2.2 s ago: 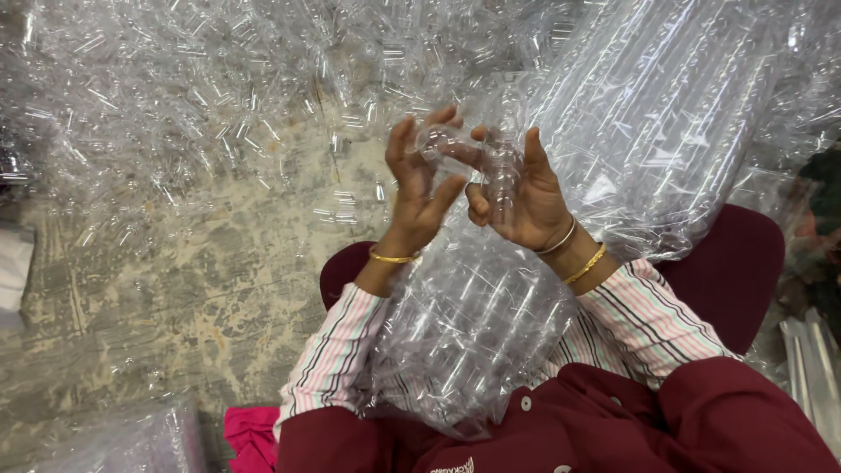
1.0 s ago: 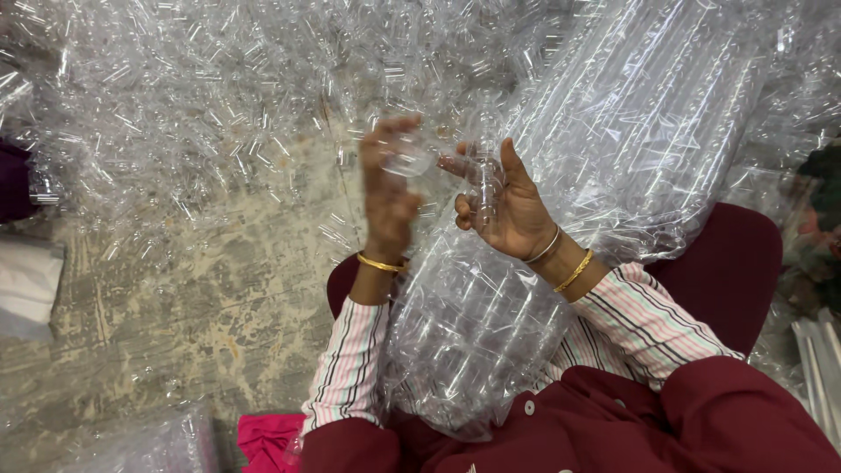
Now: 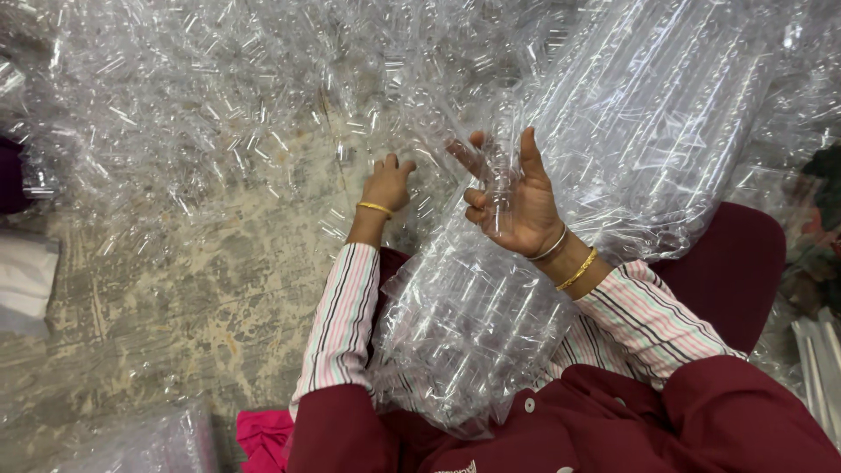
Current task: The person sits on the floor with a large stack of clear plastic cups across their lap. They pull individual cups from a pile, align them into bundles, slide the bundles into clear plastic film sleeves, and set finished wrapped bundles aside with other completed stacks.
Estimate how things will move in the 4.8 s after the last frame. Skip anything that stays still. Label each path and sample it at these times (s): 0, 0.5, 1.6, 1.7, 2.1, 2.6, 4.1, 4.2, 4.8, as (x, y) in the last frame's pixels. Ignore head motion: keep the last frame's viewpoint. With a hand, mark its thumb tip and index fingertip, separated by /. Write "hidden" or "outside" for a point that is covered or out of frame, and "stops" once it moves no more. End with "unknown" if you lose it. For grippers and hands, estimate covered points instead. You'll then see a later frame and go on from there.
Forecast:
stack of clear plastic cups: (499, 177) (507, 223) (432, 368) (441, 381) (509, 395) (523, 395) (485, 378) (481, 380) (472, 379)
left hand: (401, 190)/(414, 163) (358, 172)/(331, 140) (420, 422)/(428, 351) (419, 434)/(400, 346) (448, 422)/(433, 374) (493, 444)/(478, 401) (480, 435)/(463, 395) (475, 437)/(459, 396) (474, 441)/(456, 402)
right hand: (532, 131)/(478, 137) (534, 188)/(486, 195) (500, 389)/(473, 337) (502, 398)/(480, 359) (569, 413)/(580, 400) (776, 330)/(803, 320) (759, 407)/(768, 392) (755, 405)/(765, 389) (767, 404)/(775, 391)

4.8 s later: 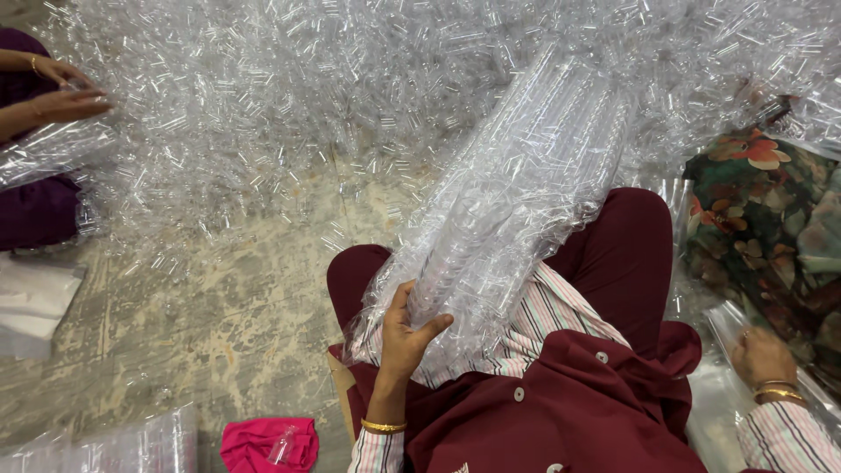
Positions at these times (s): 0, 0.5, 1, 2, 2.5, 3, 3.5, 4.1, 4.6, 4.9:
stack of clear plastic cups: (447, 263) (453, 257) (454, 255) (488, 253) (509, 262) (458, 215) (229, 186) (214, 219) (230, 210) (219, 224)
clear plastic film sleeve: (738, 342) (737, 343) (748, 345) (800, 302) (620, 295) (584, 280) (519, 249) (478, 259) (492, 238) (485, 257)
left hand: (451, 319)/(435, 287) (454, 315)/(437, 282) (456, 315)/(439, 282) (485, 318)/(468, 281) (523, 313)/(509, 287) (515, 285)/(507, 273) (403, 237)/(373, 216) (382, 244)/(347, 228) (387, 248)/(358, 233) (382, 250)/(351, 238)
right hand: (725, 332)/(729, 320) (729, 327)/(736, 324) (745, 315)/(752, 309) (758, 254)/(779, 247) (543, 307)/(539, 283) (530, 282)/(522, 262) (600, 224)/(596, 208) (555, 218)/(562, 193) (583, 194)/(583, 200) (571, 234)/(561, 234)

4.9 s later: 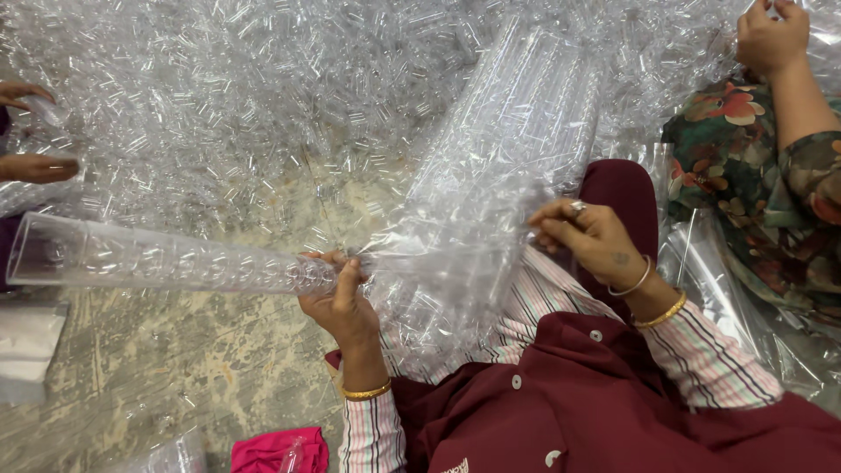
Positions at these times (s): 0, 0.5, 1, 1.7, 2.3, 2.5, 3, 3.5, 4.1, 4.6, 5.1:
stack of clear plastic cups: (171, 260) (194, 255) (340, 290) (542, 270) (421, 269) (236, 341) (222, 358) (447, 240) (468, 218) (479, 258) hidden
clear plastic film sleeve: (460, 256) (492, 262) (603, 203) (516, 232) (489, 287) (493, 282) (473, 267) (530, 168) (499, 185) (476, 264) (500, 250)
left hand: (353, 262)/(319, 254) (382, 274)/(361, 261) (470, 328)/(446, 301) (507, 344)/(484, 309) (482, 316)/(468, 294) (423, 312)/(394, 293) (385, 306)/(356, 296) (416, 320)/(390, 293) (433, 304)/(435, 266) (527, 314)/(513, 281) (403, 344)/(409, 328)
right hand: (547, 223)/(536, 224) (568, 206)/(573, 229) (691, 138)/(697, 150) (526, 280)/(530, 270) (483, 312)/(505, 304) (529, 244)/(548, 244) (536, 239)/(518, 225) (530, 236)/(481, 183) (470, 290)/(398, 274) (446, 405)/(365, 380) (441, 322)/(423, 307)

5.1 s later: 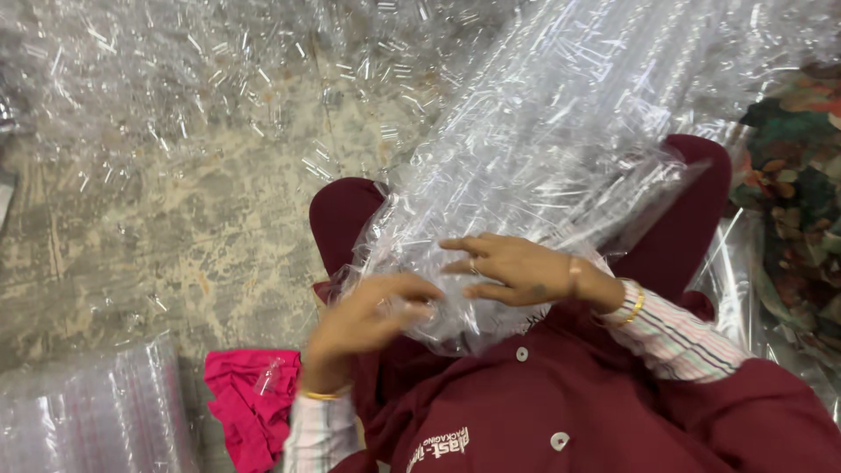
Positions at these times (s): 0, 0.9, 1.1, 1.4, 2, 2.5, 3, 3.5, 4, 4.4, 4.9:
clear plastic film sleeve: (552, 230) (521, 205) stops
stack of clear plastic cups: hidden hidden hidden hidden (340, 61) outside (465, 43) (488, 12) (439, 51) (434, 92) (475, 29)
left hand: (415, 308)/(424, 291) (291, 137)/(277, 119) (339, 235)/(306, 196) (389, 248)/(370, 204) (356, 57)/(357, 52) (406, 51)/(383, 13) (380, 100)/(386, 90) (411, 63)/(400, 24) (407, 62)/(396, 21) (413, 90)/(422, 67) (404, 97)/(377, 60)
right hand: (464, 294)/(444, 272) (493, 177)/(470, 154) (493, 177)/(469, 154) (487, 181)/(463, 157) (483, 135)/(469, 90) (468, 39)/outside (454, 74)/(449, 27) (476, 32)/outside (430, 84)/(443, 17) (423, 120)/(415, 68) (477, 49)/outside

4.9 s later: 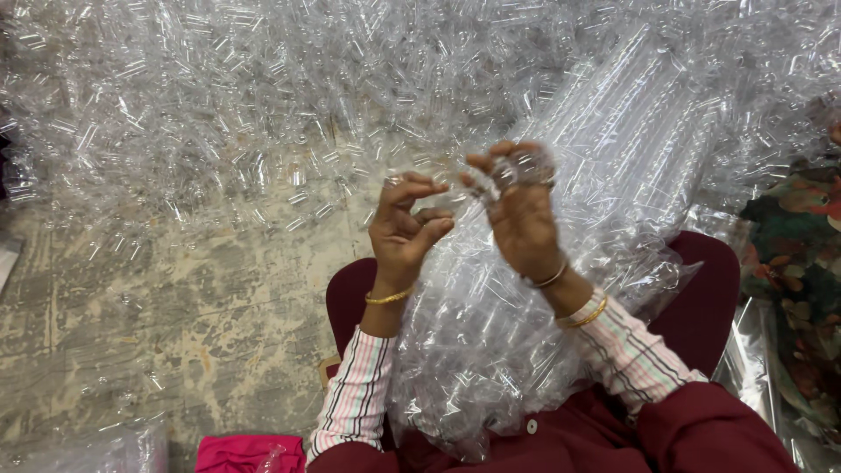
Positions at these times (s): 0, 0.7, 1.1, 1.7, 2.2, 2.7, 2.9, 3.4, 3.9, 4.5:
stack of clear plastic cups: (513, 171) (468, 208) (454, 246) (522, 204) (493, 200) (505, 201) (509, 199) (509, 194) (527, 186) (518, 199)
left hand: (439, 217)/(416, 186) (415, 262)/(422, 244) (403, 240)/(429, 247) (361, 202)/(336, 168) (371, 160)/(356, 139) (449, 151)/(442, 119) (465, 192)/(481, 145) (431, 201)/(455, 173) (426, 162)/(413, 126) (489, 211)/(477, 153)
right hand: (514, 189)/(524, 142) (477, 227)/(475, 180) (471, 259)/(462, 204) (542, 212)/(503, 199) (491, 219)/(480, 190) (518, 204)/(492, 205) (526, 202)/(495, 208) (531, 201)/(499, 201) (546, 180)/(512, 165) (544, 184)/(499, 178)

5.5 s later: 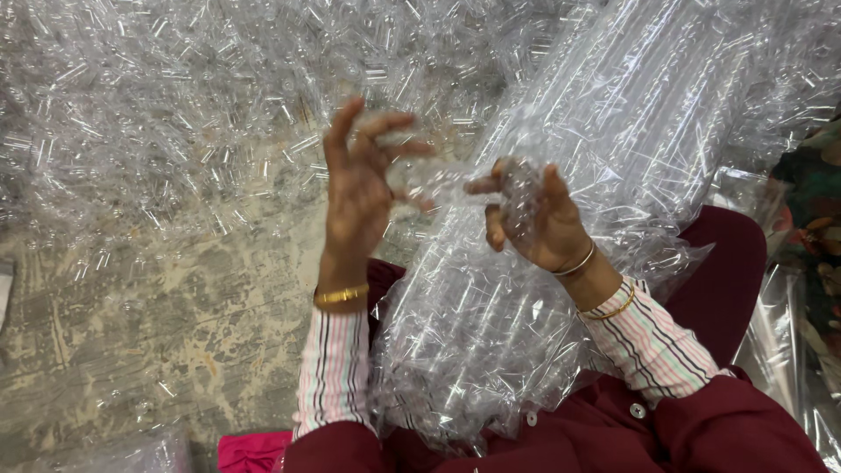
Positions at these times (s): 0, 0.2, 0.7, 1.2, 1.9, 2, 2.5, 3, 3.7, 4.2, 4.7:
clear plastic film sleeve: (541, 313) (541, 313) (541, 313) (541, 313) (541, 313) (541, 313) (549, 323) (552, 330) (578, 378) (528, 377) (525, 375)
stack of clear plastic cups: (520, 194) (526, 190) (523, 186) (509, 233) (427, 347) (432, 339) (364, 361) (398, 441) (458, 423) (513, 391) (507, 394)
left hand: (388, 172)/(360, 106) (393, 113)/(390, 97) (406, 148)/(394, 136) (425, 191)/(443, 163) (350, 385)/(298, 338) (368, 380)/(344, 333) (370, 408)/(343, 374) (349, 463)/(325, 437) (371, 465)/(367, 434) (493, 461)/(476, 408) (369, 403)/(362, 371)
right hand: (556, 165)/(496, 174) (568, 157)/(504, 164) (561, 153)/(502, 158) (548, 184)/(486, 194) (495, 353)/(491, 301) (503, 344)/(508, 304) (472, 399)/(449, 390) (536, 376)/(519, 383) (557, 443)/(524, 432) outside outside

